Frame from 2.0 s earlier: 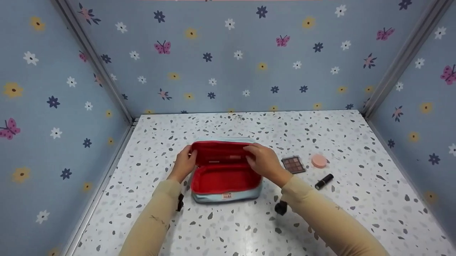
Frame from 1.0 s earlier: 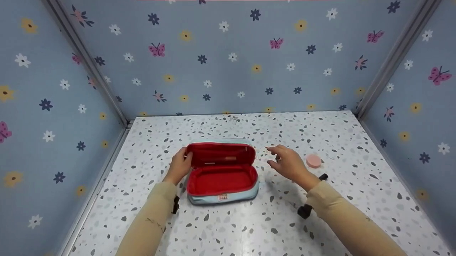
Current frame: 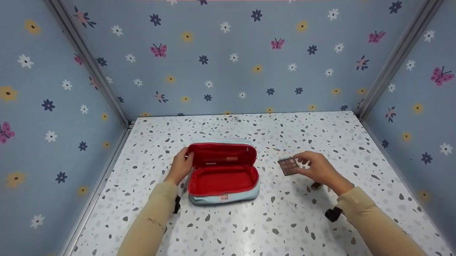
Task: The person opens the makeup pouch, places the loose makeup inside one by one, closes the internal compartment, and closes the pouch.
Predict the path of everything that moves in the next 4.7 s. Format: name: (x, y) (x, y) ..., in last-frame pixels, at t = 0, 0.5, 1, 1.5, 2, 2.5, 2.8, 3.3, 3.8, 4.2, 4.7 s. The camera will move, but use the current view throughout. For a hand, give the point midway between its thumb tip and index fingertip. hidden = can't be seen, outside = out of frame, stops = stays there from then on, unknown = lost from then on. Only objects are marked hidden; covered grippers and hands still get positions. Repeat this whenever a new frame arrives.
black lipstick tube: (317, 184) (317, 184) (322, 180) (321, 181) (320, 181) (315, 176) (310, 173) (301, 171) (291, 164) (281, 160) (271, 156)
right hand: (289, 160) (300, 170) (308, 177) (312, 179) (309, 180) (305, 174) (301, 171) (290, 169) (281, 163) (273, 158) (263, 154)

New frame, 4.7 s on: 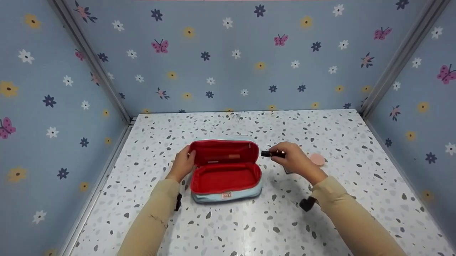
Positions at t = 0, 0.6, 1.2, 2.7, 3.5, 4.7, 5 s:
black lipstick tube: (273, 154) (263, 150) (253, 150) (234, 146) (227, 148) (225, 154) (225, 154)
right hand: (265, 152) (254, 149) (244, 147) (233, 141) (226, 143) (232, 147) (242, 147)

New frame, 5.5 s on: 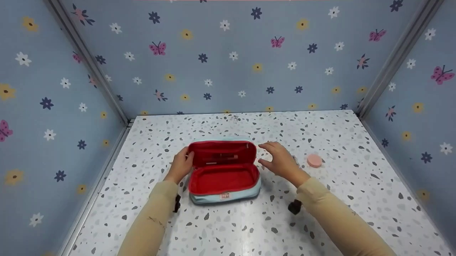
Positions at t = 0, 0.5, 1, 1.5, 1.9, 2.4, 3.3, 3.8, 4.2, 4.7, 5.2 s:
square eyeshadow palette: (294, 161) (294, 161) (294, 161) (294, 161) (288, 165) (287, 165) (281, 165) (274, 164) (267, 164) (253, 166) (239, 171)
right hand: (254, 150) (266, 153) (276, 155) (278, 157) (277, 160) (280, 162) (273, 162) (266, 162) (258, 162) (245, 164) (231, 170)

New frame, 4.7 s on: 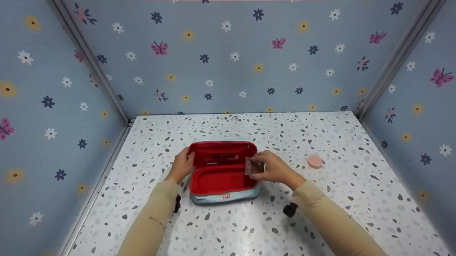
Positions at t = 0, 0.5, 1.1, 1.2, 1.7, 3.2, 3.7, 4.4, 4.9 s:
square eyeshadow palette: (254, 166) (240, 171) (227, 177) (225, 179) (218, 180) (213, 182) stops
right hand: (246, 164) (232, 170) (219, 177) (216, 179) (209, 181) (207, 183) (216, 178) (235, 169) (248, 166)

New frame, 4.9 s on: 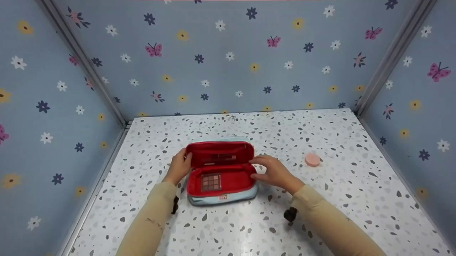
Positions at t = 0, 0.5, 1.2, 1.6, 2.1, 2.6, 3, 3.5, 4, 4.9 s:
round pink compact: (312, 159) (312, 159) (312, 159) (312, 159) (312, 159) (312, 159) (312, 160) (312, 159) (308, 160) (298, 161)
right hand: (245, 166) (255, 162) (267, 159) (277, 156) (289, 154) (298, 155) (302, 157) (305, 155) (302, 155) (292, 158)

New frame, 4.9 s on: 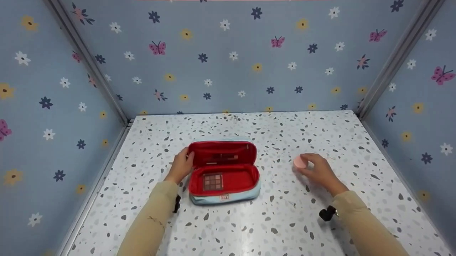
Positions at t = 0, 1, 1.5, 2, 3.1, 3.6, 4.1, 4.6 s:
round pink compact: (301, 162) (285, 164) (275, 165) (261, 166) (245, 170) (238, 176) (236, 180) (240, 178)
right hand: (294, 159) (279, 162) (268, 163) (255, 163) (238, 167) (232, 174) (230, 179) (233, 177)

